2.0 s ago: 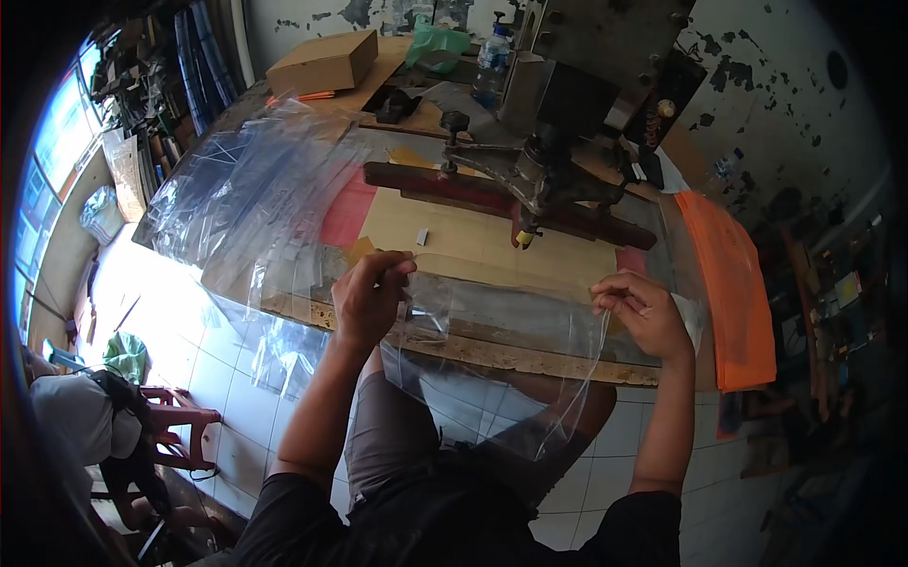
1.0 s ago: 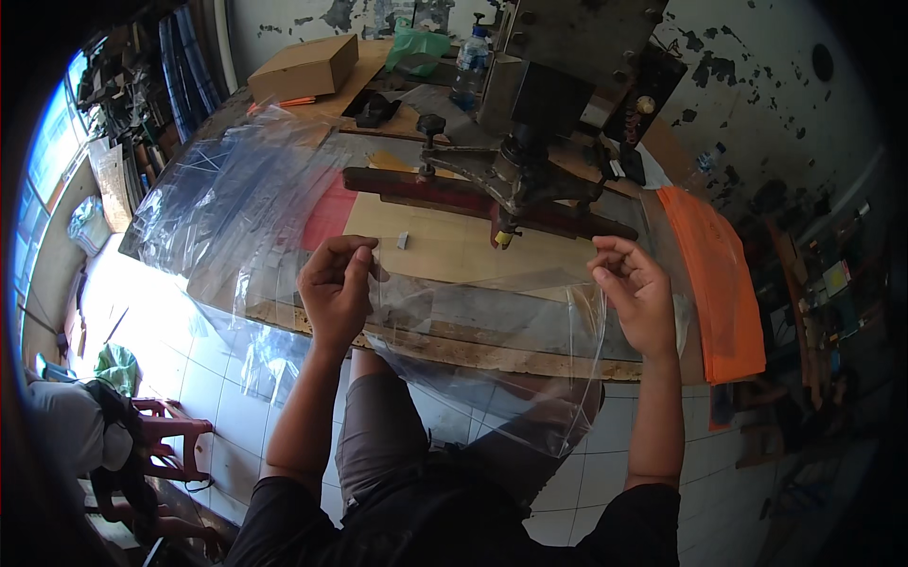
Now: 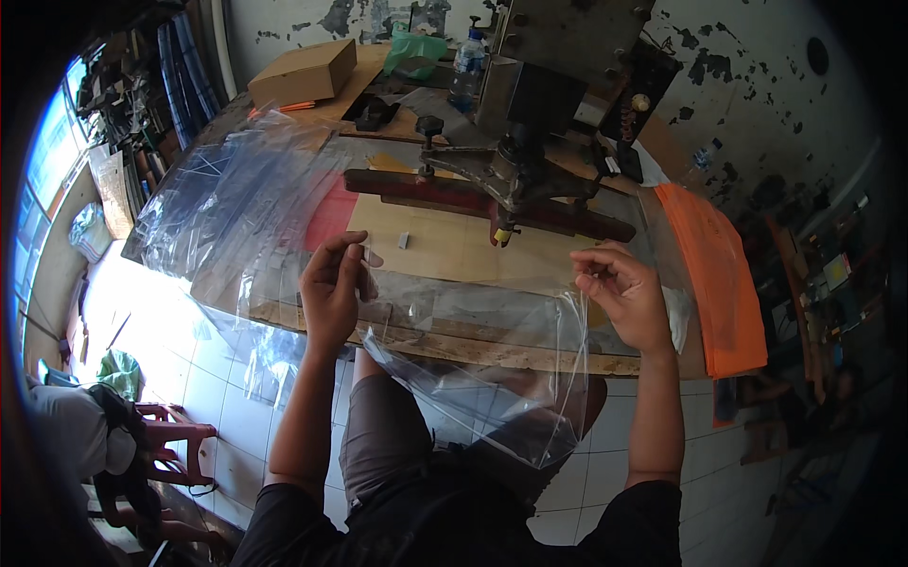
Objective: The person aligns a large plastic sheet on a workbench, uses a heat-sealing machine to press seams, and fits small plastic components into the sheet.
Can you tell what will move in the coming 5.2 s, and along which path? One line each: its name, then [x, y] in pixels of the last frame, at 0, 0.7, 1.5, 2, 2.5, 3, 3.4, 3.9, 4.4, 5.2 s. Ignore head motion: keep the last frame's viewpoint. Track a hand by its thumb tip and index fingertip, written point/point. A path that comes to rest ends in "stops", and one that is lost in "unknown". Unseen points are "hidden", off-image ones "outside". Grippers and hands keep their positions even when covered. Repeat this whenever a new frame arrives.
clear plastic bag: [482, 354] [468, 380] [486, 358] [488, 357] [505, 347] [515, 349] [519, 350] [514, 341] [518, 344] [508, 334]
left hand: [354, 249]/[363, 236] [355, 251]/[362, 235] [357, 257]/[365, 245] [361, 257]/[369, 244] [392, 254]/[396, 249] [406, 249]/[413, 252] [406, 242]/[415, 241] [422, 241]/[413, 250] [422, 252]/[417, 248] [414, 261]/[417, 256]
right hand: [577, 281]/[574, 256] [567, 314]/[569, 301] [581, 280]/[586, 278] [591, 266]/[610, 260] [613, 260]/[624, 256] [627, 258]/[635, 253] [628, 260]/[637, 256] [581, 264]/[586, 258] [569, 282]/[573, 276] [574, 300]/[569, 280]

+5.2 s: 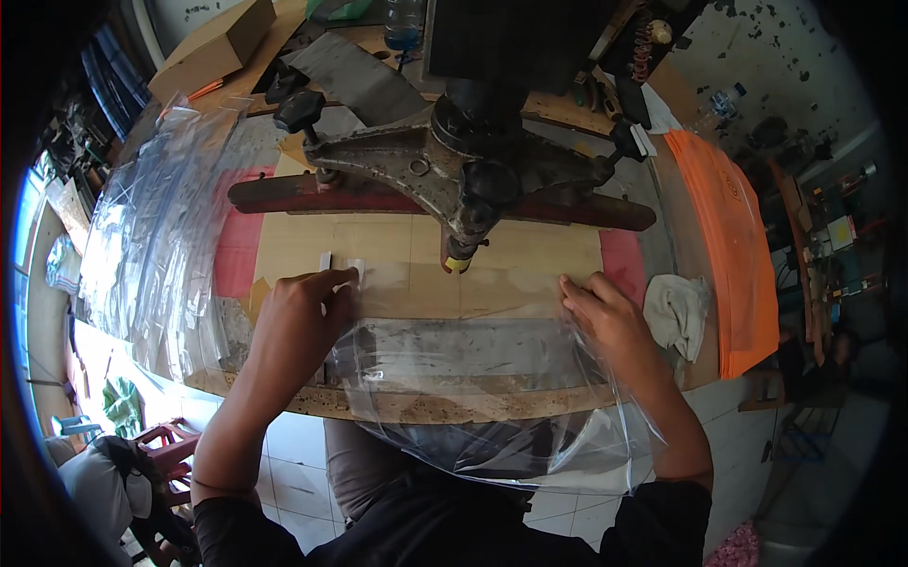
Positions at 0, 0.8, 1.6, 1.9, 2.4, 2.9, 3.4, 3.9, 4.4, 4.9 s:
clear plastic bag: [482, 376] [485, 344] [469, 341] [466, 339] [464, 340] [475, 340] [476, 341] [477, 343] stops
left hand: [345, 290]/[350, 278] [339, 260]/[349, 243] [347, 263]/[355, 238] [346, 259]/[354, 235] [347, 257]/[355, 236] [344, 254]/[351, 236] [343, 256]/[350, 238] [343, 254]/[350, 235] [351, 259]/[358, 238] [289, 325]/[291, 304]
right hand: [570, 310]/[563, 283] [571, 272]/[559, 246] [583, 272]/[564, 246] [584, 271]/[565, 244] [588, 272]/[568, 249] [580, 271]/[567, 247] [579, 269]/[565, 244] [575, 270]/[563, 244] [587, 265]/[572, 243] [639, 326]/[640, 309]

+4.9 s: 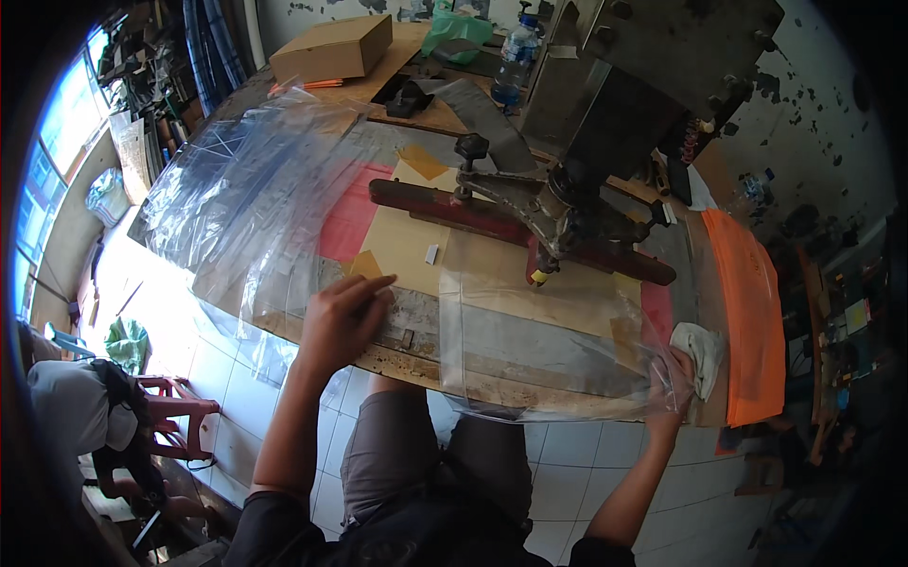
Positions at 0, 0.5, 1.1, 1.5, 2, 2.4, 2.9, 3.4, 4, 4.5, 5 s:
clear plastic bag: [550, 337] [550, 337] [550, 337] [550, 337] [550, 337] [551, 340] [529, 416] [515, 446] [512, 463] [507, 470] [510, 483]
left hand: [387, 294]/[393, 277] [379, 290]/[383, 281] [379, 291]/[382, 283] [379, 292]/[382, 284] [384, 295]/[385, 282] [390, 297]/[390, 283] [444, 334]/[434, 295] [413, 342]/[418, 320] [400, 338]/[411, 311] [391, 329]/[393, 288] [402, 352]/[396, 293]
right hand: [663, 358]/[664, 345] [675, 360]/[675, 358] [679, 358]/[678, 356] [679, 359]/[678, 358] [668, 343]/[669, 332] [637, 298]/[631, 290] [654, 368]/[661, 343] [680, 380]/[690, 351] [683, 390]/[686, 365] [686, 414]/[683, 363] [676, 415]/[685, 366]

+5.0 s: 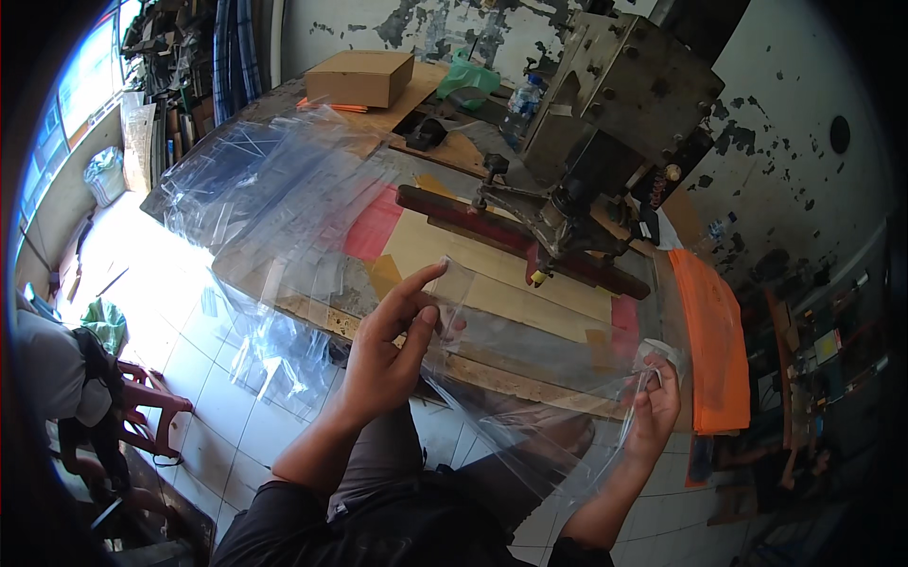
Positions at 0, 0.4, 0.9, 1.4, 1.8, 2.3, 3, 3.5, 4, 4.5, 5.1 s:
clear plastic bag: [536, 390] [545, 388] [553, 406] [559, 414] [556, 425] [537, 433] [533, 441] [505, 437] [461, 425] [469, 427] [522, 435]
left hand: [433, 314]/[434, 267] [452, 325]/[454, 278] [448, 349]/[446, 302] [442, 367]/[442, 333] [470, 392]/[472, 391] [391, 305]/[493, 390] [456, 386]/[468, 402] [465, 410]/[488, 390] [485, 431]/[510, 387] [493, 499]/[527, 436] [453, 447]/[448, 429]
right hand: [649, 389]/[653, 357] [665, 381]/[665, 379] [698, 417]/[698, 409] [715, 410]/[719, 404] [710, 412]/[712, 406] [701, 446]/[708, 427] [675, 494]/[688, 482] [651, 457]/[656, 418] [496, 477]/[536, 420] [523, 454]/[567, 404] [661, 404]/[646, 382]

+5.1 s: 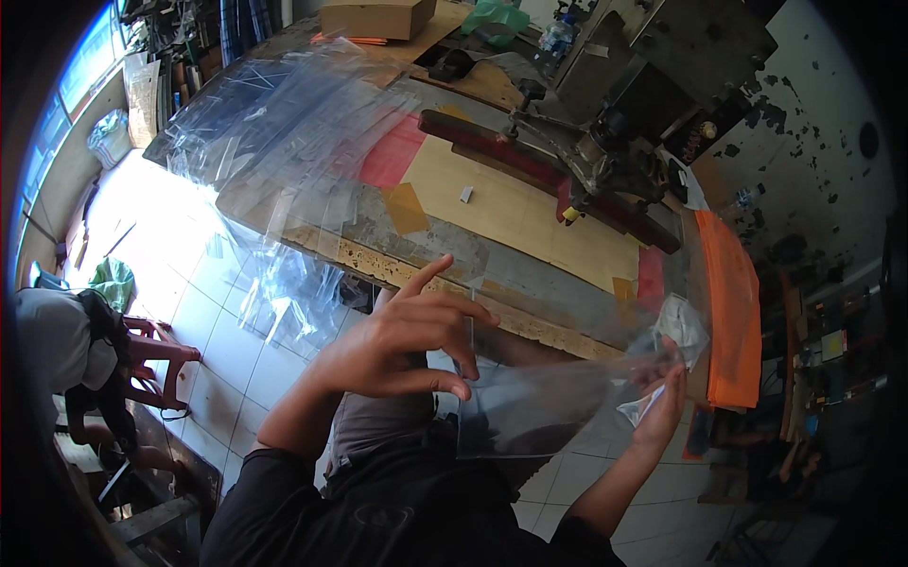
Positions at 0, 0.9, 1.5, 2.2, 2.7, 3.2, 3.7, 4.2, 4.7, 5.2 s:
clear plastic bag: [550, 386] [508, 342] [411, 412] [572, 378] [586, 378] [545, 341] [502, 334] [512, 344] [517, 346] [519, 349]
left hand: [469, 395]/[464, 374] [493, 357]/[492, 336] [262, 509]/[288, 464] [470, 210]/[487, 166] [660, 372]/[656, 321] [556, 267]/[554, 242] [458, 229]/[465, 209] [479, 217]/[478, 203] [495, 231]/[495, 215] [508, 235]/[506, 223]
right hand: [682, 366]/[666, 340] [635, 329]/[672, 273] [602, 381]/[569, 369] [784, 440]/[775, 397] [702, 363]/[707, 336] [714, 321]/[724, 282] [666, 280]/[674, 233] [674, 277]/[678, 233] [671, 282]/[675, 244] [666, 281]/[673, 244]

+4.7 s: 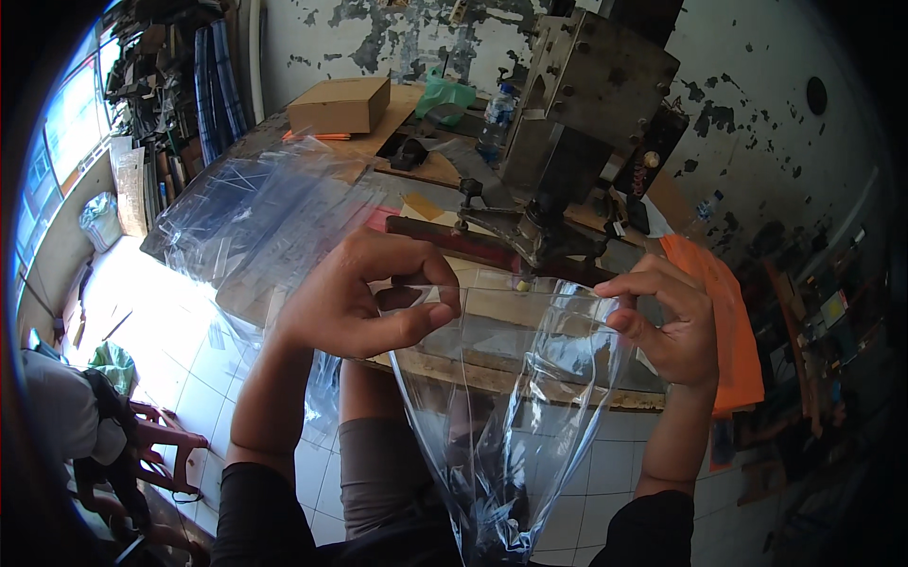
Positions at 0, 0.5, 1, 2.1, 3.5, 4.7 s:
clear plastic bag: [504, 404] [507, 407] [425, 409] [284, 377] stops
left hand: [440, 316]/[440, 302] [451, 317]/[452, 307] [311, 349]/[312, 340] [290, 445]/[295, 444] [267, 234]/[258, 215] [269, 199]/[260, 193]
right hand: [602, 324]/[602, 290] [601, 324]/[604, 290] [563, 328]/[571, 295] [552, 364]/[556, 352] stops

